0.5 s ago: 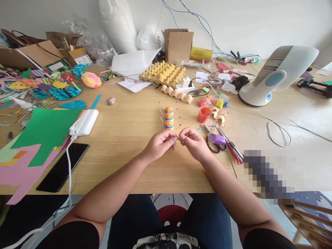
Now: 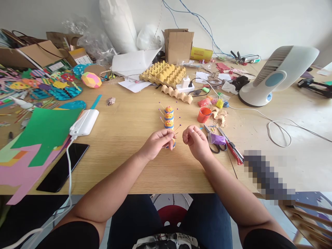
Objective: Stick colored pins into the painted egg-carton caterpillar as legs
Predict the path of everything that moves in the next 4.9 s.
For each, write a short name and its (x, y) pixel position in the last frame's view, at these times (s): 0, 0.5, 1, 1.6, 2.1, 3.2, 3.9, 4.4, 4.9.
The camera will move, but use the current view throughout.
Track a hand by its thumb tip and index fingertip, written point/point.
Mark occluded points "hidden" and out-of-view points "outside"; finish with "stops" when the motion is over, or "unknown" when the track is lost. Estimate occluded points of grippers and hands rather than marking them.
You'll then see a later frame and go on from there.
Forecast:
right hand: (189, 128)/(188, 134) (182, 134)/(184, 136) (183, 131)/(183, 136) (184, 130)/(182, 137) (178, 137)/(182, 139) (179, 137)/(180, 136) (179, 136)/(181, 137) (182, 133)/(179, 136) (179, 136)/(180, 138)

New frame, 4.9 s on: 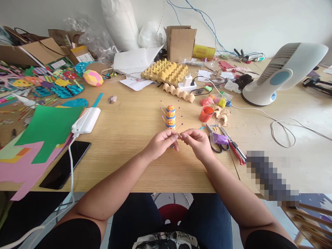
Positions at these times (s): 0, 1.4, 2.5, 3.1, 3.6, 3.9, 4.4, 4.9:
toothpick pin with purple tip: (180, 135) (162, 122) (164, 129) stops
left hand: (179, 135)/(180, 139) (163, 121)/(162, 121) (163, 127)/(161, 127) (163, 127)/(162, 127) (162, 127)/(162, 127) (163, 127)/(162, 127) (165, 129)/(163, 128) (165, 129)/(163, 128)
right hand: (182, 135)/(182, 137) (180, 134)/(178, 134) (180, 135)/(180, 129) (175, 135)/(174, 129) stops

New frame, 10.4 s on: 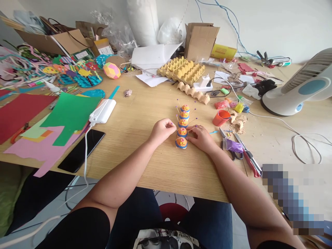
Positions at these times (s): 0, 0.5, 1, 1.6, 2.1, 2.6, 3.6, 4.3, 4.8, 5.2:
small bag of purple clay: (234, 147) (234, 147) (234, 147) (234, 147) (234, 147) (234, 147) (234, 147) (231, 144) (228, 143) (200, 138)
left hand: (175, 128)/(173, 128) (177, 131)/(176, 128) (177, 129)/(176, 127) (172, 131)/(171, 121) (171, 133)/(172, 120) (172, 133)/(173, 120) (166, 122)/(163, 113) (162, 117)/(156, 110) (189, 146)/(192, 143) (187, 144)/(191, 138)
right hand: (186, 137)/(185, 130) (186, 138)/(185, 131) (186, 138)/(185, 131) (186, 138)/(186, 131) (186, 138)/(186, 132) (186, 137)/(186, 132) (200, 134)/(199, 131) (223, 149)/(226, 139) (217, 146)/(223, 134) (195, 146)/(194, 130)

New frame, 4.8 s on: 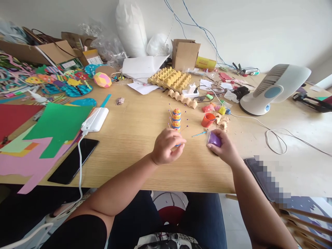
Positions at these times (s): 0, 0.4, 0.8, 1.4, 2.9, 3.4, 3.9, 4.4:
small bag of purple clay: (214, 140) (190, 136) (190, 140) (188, 141) (189, 141) (191, 140) (196, 135) hidden
left hand: (182, 145)/(185, 142) (180, 143)/(183, 137) (181, 142)/(184, 140) (185, 140)/(185, 139) (183, 139)/(183, 140) (173, 132)/(174, 135) (173, 132)/(176, 134) (176, 133)/(177, 136)
right hand: (206, 143)/(210, 133) (187, 144)/(185, 131) (184, 149)/(185, 137) (181, 147)/(182, 135) (181, 146)/(183, 134) (182, 145)/(185, 133) (191, 135)/(190, 132) (206, 133)/(206, 138)

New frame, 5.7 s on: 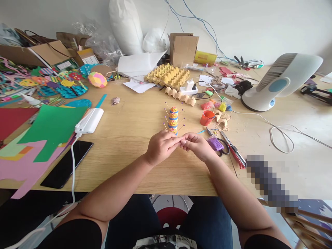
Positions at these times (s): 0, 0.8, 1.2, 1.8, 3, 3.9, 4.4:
left hand: (179, 142)/(184, 138) (180, 142)/(185, 134) (179, 140)/(180, 136) (179, 143)/(182, 140) (177, 141)/(182, 138) (180, 142)/(180, 141) (181, 144)/(179, 143)
right hand: (182, 141)/(181, 142) (182, 139)/(181, 136) (182, 139)/(176, 141) (182, 141)/(178, 143) (187, 134)/(184, 130) (224, 113)/(221, 116) (206, 114)/(207, 113)

